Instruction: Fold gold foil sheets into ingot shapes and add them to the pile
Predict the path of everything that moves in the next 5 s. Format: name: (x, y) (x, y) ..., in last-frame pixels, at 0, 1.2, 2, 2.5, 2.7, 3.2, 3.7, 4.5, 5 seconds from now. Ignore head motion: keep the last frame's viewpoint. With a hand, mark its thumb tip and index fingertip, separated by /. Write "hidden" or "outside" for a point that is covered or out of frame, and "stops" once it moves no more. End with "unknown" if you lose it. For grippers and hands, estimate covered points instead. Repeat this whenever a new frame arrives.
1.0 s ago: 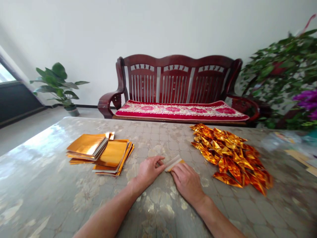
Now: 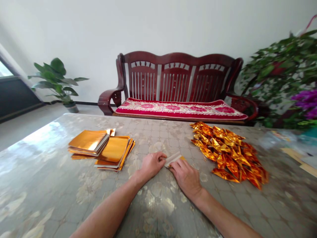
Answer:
left hand: (163, 160)/(166, 158) (163, 161)/(165, 159) (162, 160)/(165, 159) (163, 160)/(165, 158) (163, 160)/(165, 158) (163, 160)/(165, 158) (161, 162)/(167, 162) (164, 175)/(168, 171) (164, 176)/(168, 171)

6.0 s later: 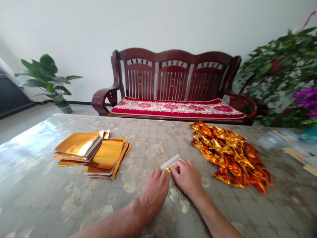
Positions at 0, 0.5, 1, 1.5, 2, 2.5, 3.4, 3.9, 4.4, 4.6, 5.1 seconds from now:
folded gold foil sheet: (170, 163) (170, 164) (171, 164) (171, 164) (173, 167) (173, 168) (171, 170) (173, 172) (174, 173) stops
left hand: (163, 183)/(166, 180) (163, 183)/(167, 178) (163, 183)/(167, 178) (169, 183)/(171, 183) (174, 188)/(176, 180) (172, 184)/(178, 177) (171, 191)/(178, 181) (171, 195)/(180, 181) (172, 193)/(178, 185) (172, 192)/(178, 185) (175, 191)/(178, 184)
right hand: (176, 167)/(177, 172) (175, 166)/(177, 172) (173, 167)/(175, 167) (178, 165)/(178, 163) (180, 160)/(181, 159) (179, 162)/(178, 161) (177, 161)/(175, 163) (176, 162)/(177, 166) (177, 167)/(176, 169) stops

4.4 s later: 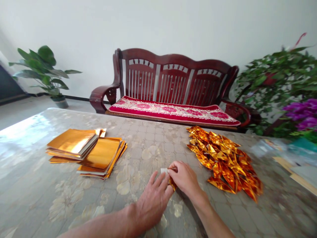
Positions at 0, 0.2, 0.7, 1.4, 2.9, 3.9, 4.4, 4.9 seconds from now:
folded gold foil sheet: (168, 176) (168, 176) (168, 178) (169, 181) (169, 184) (168, 181) (168, 179) (169, 183)
left hand: (165, 196)/(172, 188) (166, 195)/(172, 188) (169, 194)/(172, 187) (169, 193)/(170, 184) (169, 191)/(169, 183) stops
right hand: (172, 170)/(171, 171) (172, 170)/(170, 171) (170, 169)/(169, 172) (173, 172)/(168, 172) (173, 178)/(167, 175) (171, 179)/(166, 177) (171, 180)/(166, 178) (171, 178)/(168, 183)

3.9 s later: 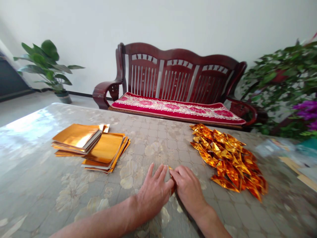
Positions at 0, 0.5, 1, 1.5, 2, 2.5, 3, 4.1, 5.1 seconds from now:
folded gold foil sheet: (171, 177) (171, 175) (172, 179) (172, 182) (172, 183) (171, 177) (169, 171) stops
left hand: (172, 187)/(172, 180) (172, 187)/(172, 181) (172, 187)/(172, 180) (170, 189)/(172, 177) (167, 186)/(174, 173) (175, 201)/(178, 197) (166, 183)/(165, 185) (167, 188)/(172, 185) (170, 194)/(174, 180)
right hand: (174, 176)/(169, 174) (174, 176)/(169, 174) (174, 175)/(171, 179) (175, 172)/(170, 174) (173, 174)/(168, 170) (174, 172)/(167, 172) (174, 172)/(170, 169) (176, 173)/(171, 167) (174, 171)/(175, 170)

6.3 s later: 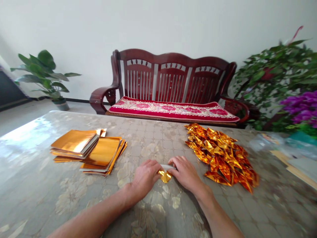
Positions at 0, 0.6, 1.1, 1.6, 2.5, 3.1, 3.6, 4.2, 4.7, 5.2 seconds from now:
folded gold foil sheet: (165, 173) (164, 173) (164, 175) (164, 176) (162, 177) (163, 177) (162, 177) (164, 181) (166, 177) (171, 176)
left hand: (160, 174)/(162, 171) (158, 170)/(158, 168) (158, 172)/(157, 175) (157, 170)/(155, 173) (151, 179)/(157, 173) (150, 179)/(157, 170) (151, 179)/(156, 172) (162, 182)/(160, 174) (169, 174)/(164, 178) (177, 180)/(178, 178)
right hand: (170, 169)/(170, 166) (170, 169)/(171, 171) (169, 171)/(170, 174) (173, 172)/(169, 176) (171, 174)/(175, 179) (182, 179)/(174, 182) (172, 177)/(172, 175) (172, 180)/(173, 177) (172, 172)/(171, 171) (172, 167)/(169, 174)

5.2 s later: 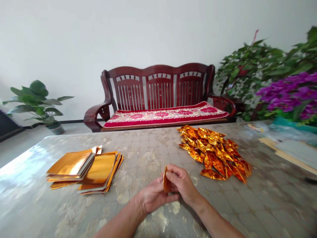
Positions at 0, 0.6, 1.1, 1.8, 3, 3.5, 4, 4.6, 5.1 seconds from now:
folded gold foil sheet: (166, 180) (165, 176) (161, 171) (165, 175) (163, 176) (162, 180) stops
left hand: (171, 184)/(174, 181) (160, 168)/(161, 171) (153, 166)/(154, 167) (164, 174)/(164, 174) (162, 174)/(163, 177) (162, 172)/(163, 178) stops
right hand: (165, 172)/(164, 179) (165, 173)/(166, 176) (168, 169)/(167, 169) (166, 173)/(166, 176) (168, 170)/(168, 174) (166, 167)/(164, 170) (164, 169)/(163, 173) (165, 170)/(166, 173) (165, 168)/(167, 172)

